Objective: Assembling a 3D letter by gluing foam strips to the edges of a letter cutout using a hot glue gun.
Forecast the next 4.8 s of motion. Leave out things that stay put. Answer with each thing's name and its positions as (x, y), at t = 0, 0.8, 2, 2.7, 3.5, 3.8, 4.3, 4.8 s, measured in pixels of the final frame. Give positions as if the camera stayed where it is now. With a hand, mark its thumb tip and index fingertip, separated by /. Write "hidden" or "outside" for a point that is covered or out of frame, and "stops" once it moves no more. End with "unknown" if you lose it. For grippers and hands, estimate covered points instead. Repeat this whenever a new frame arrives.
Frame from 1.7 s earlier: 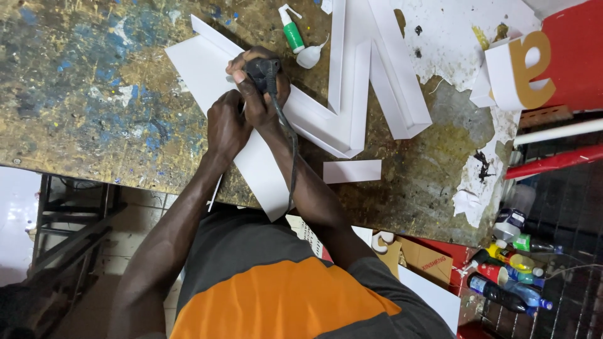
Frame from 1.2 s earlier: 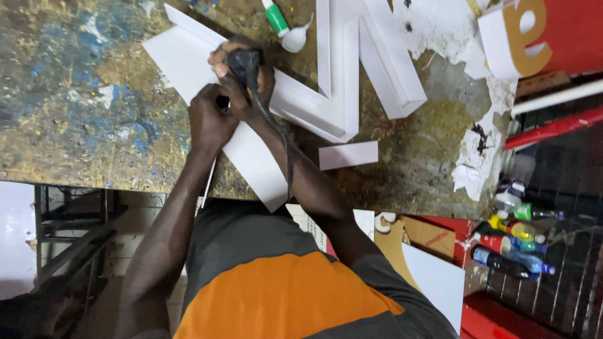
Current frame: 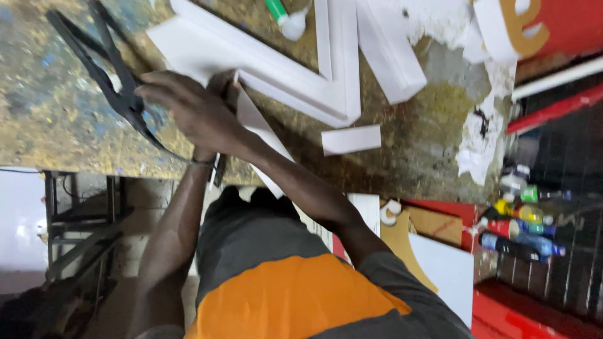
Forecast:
large white foam letter M: (292, 85) (299, 85) (298, 70) stops
long white foam strip: (217, 165) (224, 140) (235, 110) (261, 108) (273, 104) (275, 101) (273, 105) (263, 101)
left hand: (237, 81)/(241, 81) (234, 79)/(244, 72) (237, 58)/(237, 59) (237, 66)/(239, 61) (245, 83)/(235, 66) (250, 79)/(236, 65) (246, 79)/(234, 69) (247, 72)/(236, 61)
right hand: (167, 105)/(142, 90) (230, 205)/(208, 202) (230, 150)/(237, 103) (259, 126)/(250, 97) (267, 108)/(254, 91) (268, 105)/(254, 86) (266, 109)/(254, 89) (250, 103)/(252, 81)

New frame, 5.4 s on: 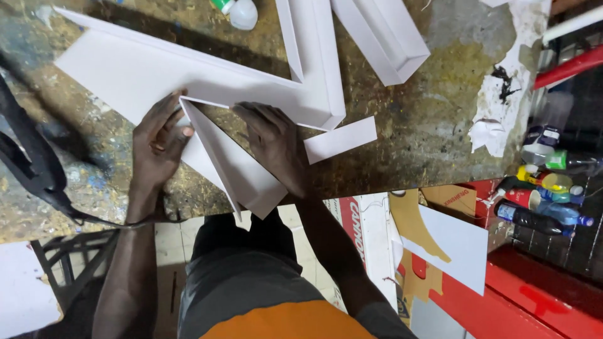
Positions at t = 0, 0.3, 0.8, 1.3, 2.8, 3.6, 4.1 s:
large white foam letter M: (264, 92) (262, 89) (265, 88) (266, 87) (265, 93) (267, 96) (283, 103)
long white foam strip: (213, 155) (225, 153) (233, 144) (234, 138) (232, 140) (234, 149) (208, 166)
left hand: (191, 128)/(179, 92) (202, 132)/(179, 93) (206, 126)/(178, 93) (206, 123)/(182, 91) (206, 124)/(194, 99) (205, 127)/(176, 99) (150, 138)/(150, 143)

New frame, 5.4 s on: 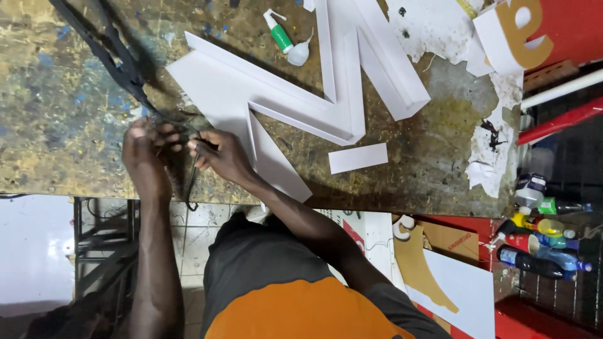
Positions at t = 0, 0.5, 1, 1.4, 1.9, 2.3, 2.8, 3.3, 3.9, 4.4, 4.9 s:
large white foam letter M: (311, 111) (304, 105) (323, 110) (339, 118) (342, 121) (339, 120) (339, 139) (342, 151) stops
long white foam strip: (254, 146) (254, 146) (252, 136) (256, 127) (259, 129) (263, 131) (270, 130) (273, 133) (276, 136) (283, 136) (285, 136)
small white foam rectangle: (358, 158) (358, 158) (358, 158) (350, 165) (355, 162) (335, 19) stops
left hand: (136, 129)/(148, 120) (233, 126)/(223, 117) (262, 109)/(244, 99) (280, 91)/(264, 100) (277, 98)/(259, 119) (280, 94)/(276, 99) (293, 94)/(286, 90) (290, 96)/(293, 88) (290, 96)/(290, 87) (294, 94)/(291, 88) (297, 95)/(292, 89)
right hand: (192, 144)/(191, 136) (326, 101)/(328, 97) (333, 134)/(334, 122) (370, 169)/(376, 148) (372, 165)/(373, 157) (341, 108)/(349, 78) (345, 133)/(346, 115) (307, 107)/(304, 89) (311, 103)/(305, 87) stops

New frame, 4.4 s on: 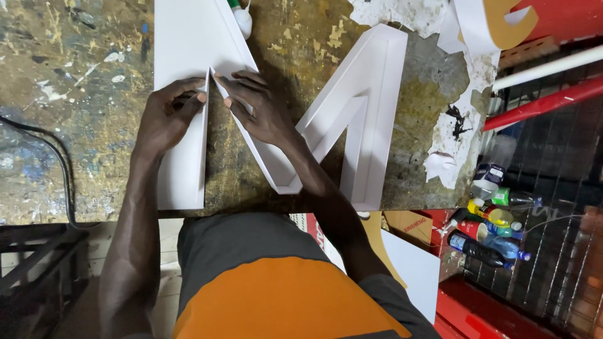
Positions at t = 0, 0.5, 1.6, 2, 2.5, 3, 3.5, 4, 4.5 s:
left hand: (205, 91)/(205, 79) (209, 93)/(206, 82) (210, 96)/(207, 89) (213, 92)/(207, 87) (214, 92)/(207, 88) (213, 93)/(205, 86) (211, 92)/(205, 91) (210, 92)/(203, 72) (211, 94)/(213, 65)

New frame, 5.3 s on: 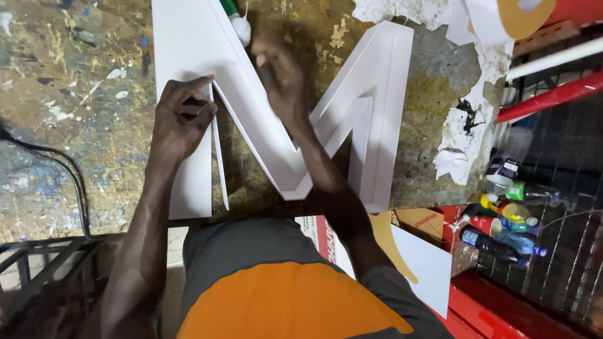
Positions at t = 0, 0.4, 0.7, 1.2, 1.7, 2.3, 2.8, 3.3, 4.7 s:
large white foam letter M: (278, 155) (279, 151) (278, 145) (279, 151) (281, 153) (281, 158) (280, 160) (282, 160) (247, 139)
long white foam strip: (219, 146) (219, 146) (218, 141) (216, 138) (218, 135) (216, 139) (215, 140) (216, 140) (202, 142)
small white glue bottle: (242, 29) (246, 25) (278, 37) (262, 83) (258, 86) (263, 91) (268, 100) (261, 83) (191, 32)
left hand: (213, 104)/(211, 79) (214, 105)/(211, 81) (212, 102)/(209, 80) (210, 104)/(207, 78) (212, 103)/(209, 82) (208, 106)/(205, 85) (207, 108)/(204, 87) (208, 108)/(206, 86) (208, 110)/(182, 88)
right hand: (260, 59)/(256, 47) (246, 35)/(254, 9) (278, 47)/(283, 25) (251, 85)/(256, 68) (247, 86)/(253, 79) (249, 90)/(256, 84) (254, 100)/(262, 94) (247, 80)/(254, 74) (170, 40)/(184, 24)

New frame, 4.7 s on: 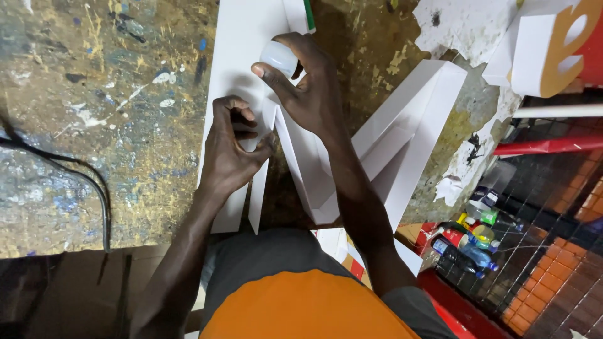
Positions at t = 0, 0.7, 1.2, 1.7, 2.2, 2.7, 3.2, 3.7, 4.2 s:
large white foam letter M: (311, 179) (313, 173) (319, 178) (327, 190) (321, 196) stops
small white glue bottle: (279, 59) (302, 53) (345, 78) (344, 86) (352, 94) stops
left hand: (269, 138)/(248, 112) (269, 135)/(252, 115) (266, 135)/(260, 110) (267, 135)/(274, 109) (266, 133)/(280, 108) (267, 129)/(273, 103) (266, 137)/(266, 116) (268, 144)/(264, 129) (272, 144)/(264, 126)
right hand: (257, 68)/(270, 45) (283, 57)/(296, 37) (345, 72)/(348, 69) (337, 94)/(345, 74) (301, 129)/(299, 119) (284, 121)/(281, 97) (282, 117)/(275, 97) stops

